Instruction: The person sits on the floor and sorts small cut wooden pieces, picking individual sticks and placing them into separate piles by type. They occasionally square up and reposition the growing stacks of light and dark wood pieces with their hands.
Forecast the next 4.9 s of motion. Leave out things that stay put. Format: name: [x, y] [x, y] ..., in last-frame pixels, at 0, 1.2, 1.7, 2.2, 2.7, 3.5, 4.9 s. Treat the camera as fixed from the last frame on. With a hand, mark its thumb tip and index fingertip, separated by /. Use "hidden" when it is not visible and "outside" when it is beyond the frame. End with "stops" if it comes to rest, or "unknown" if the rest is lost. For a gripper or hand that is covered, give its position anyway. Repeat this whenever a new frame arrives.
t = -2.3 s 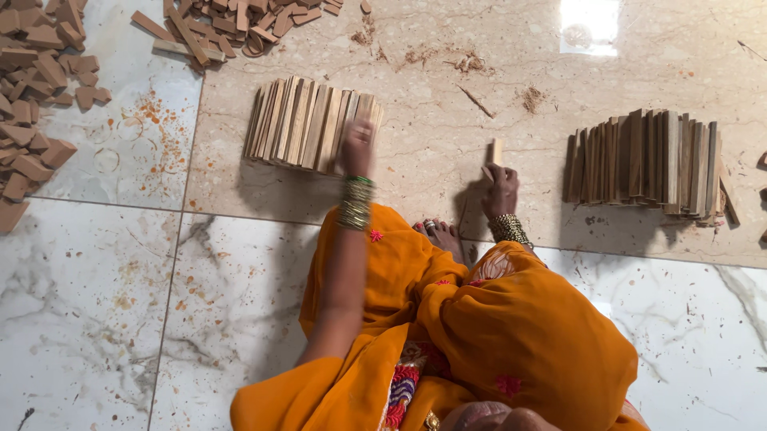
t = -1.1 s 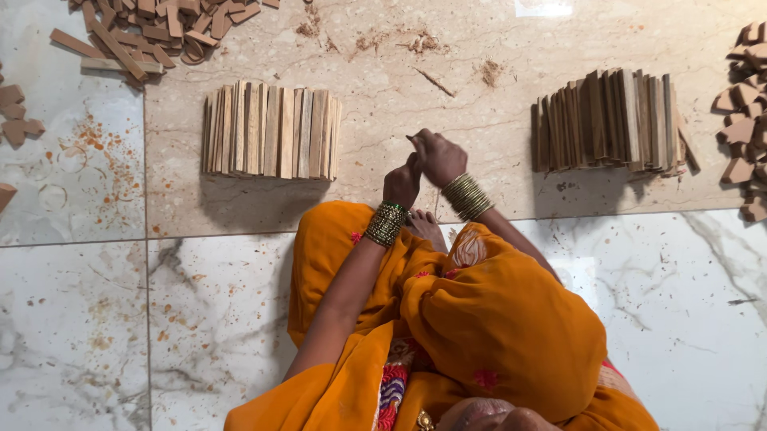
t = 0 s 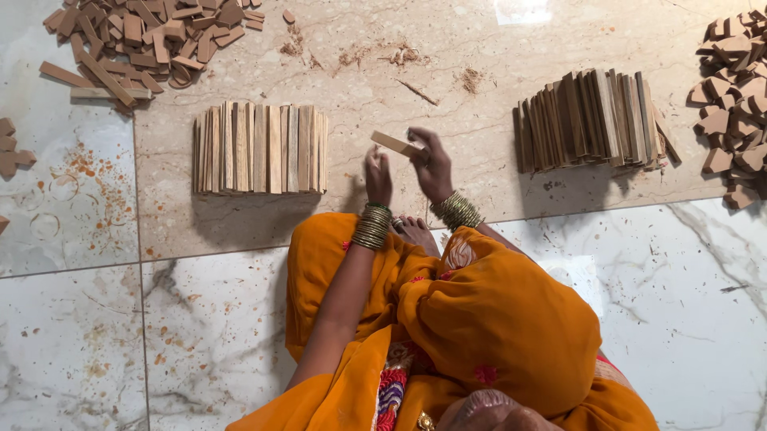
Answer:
light wooden stick: [397, 145] [419, 152] [418, 154] [418, 157] [417, 159] [306, 131] [210, 135]
small brown sandpaper piece: [421, 156] hidden [426, 129] [417, 126] [416, 135] [444, 129] [448, 162]
left hand: [384, 146]/[385, 141] [422, 172]/[398, 153] [416, 168]/[408, 154] [418, 174]/[410, 159] [420, 176]/[412, 152] [313, 154]/[299, 139] [220, 148]/[203, 133]
right hand: [413, 155]/[410, 133] [387, 166]/[389, 148] [403, 151]/[409, 122] [415, 131]/[423, 120] [428, 122]/[407, 134] [438, 132]/[437, 119] [443, 167]/[446, 146]

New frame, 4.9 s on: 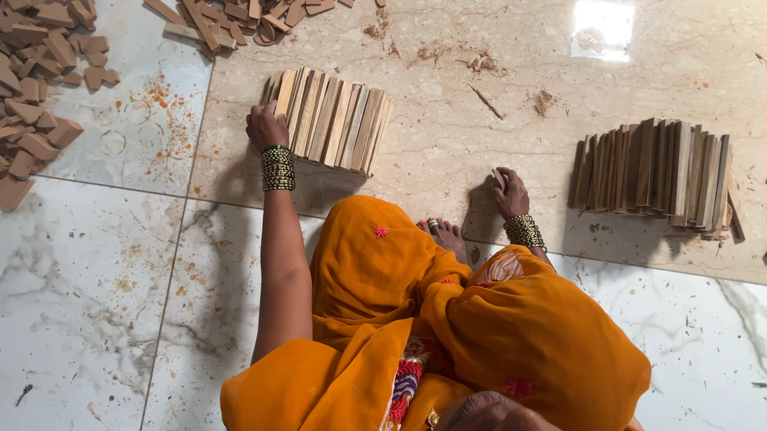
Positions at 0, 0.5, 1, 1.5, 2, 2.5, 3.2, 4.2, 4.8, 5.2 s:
small brown sandpaper piece: [497, 178] [496, 180] [495, 180] [665, 145] [664, 157] [626, 156] [646, 160] [544, 146] [567, 155] [547, 155]
bunch of dark wooden sticks: [590, 172] [590, 172] [590, 172] [590, 172] [590, 172] [590, 172] [562, 171] [553, 166] [555, 162] [545, 169]
left hand: [284, 110]/[273, 92] [279, 99]/[269, 84] [288, 91]/[256, 76] [427, 137]/[411, 108] [435, 154]/[427, 125] [432, 155]/[423, 124] [429, 155]/[419, 125] [442, 163]/[430, 133] [460, 187]/[453, 156] [463, 198]/[458, 166]
right hand: [491, 182]/[499, 162] [489, 185]/[496, 163] [492, 185]/[496, 163] [661, 155]/[685, 133] [659, 168]/[689, 149] [634, 168]/[674, 136] [622, 175]/[685, 151] [552, 139]/[566, 126] [550, 155]/[595, 137] [549, 157]/[568, 133]

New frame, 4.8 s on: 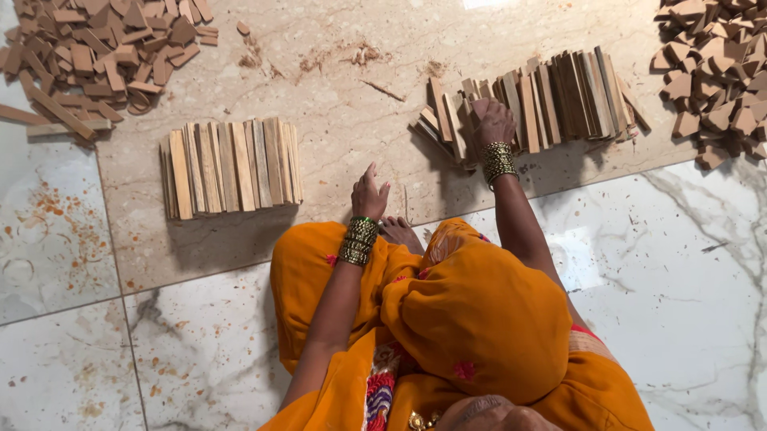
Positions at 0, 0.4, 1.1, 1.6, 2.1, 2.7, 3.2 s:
small brown sandpaper piece: [475, 113] [455, 121] [427, 128] [415, 133] [415, 126] [414, 118] hidden
brown wooden stick: [440, 109] [440, 109] [414, 116] [371, 156] [371, 156] [371, 157] [372, 151]
left hand: [392, 179]/[373, 153] [399, 187]/[382, 159] [396, 172]/[386, 152] [379, 158]/[378, 148] [393, 166]/[385, 146] [384, 160]/[386, 145] [388, 168]/[397, 161]
right hand: [460, 119]/[491, 88] [458, 121]/[465, 94] [422, 133]/[431, 121] [386, 147]/[391, 119] [369, 137]/[371, 118] [408, 113]/[408, 98] [363, 156]/[373, 107]

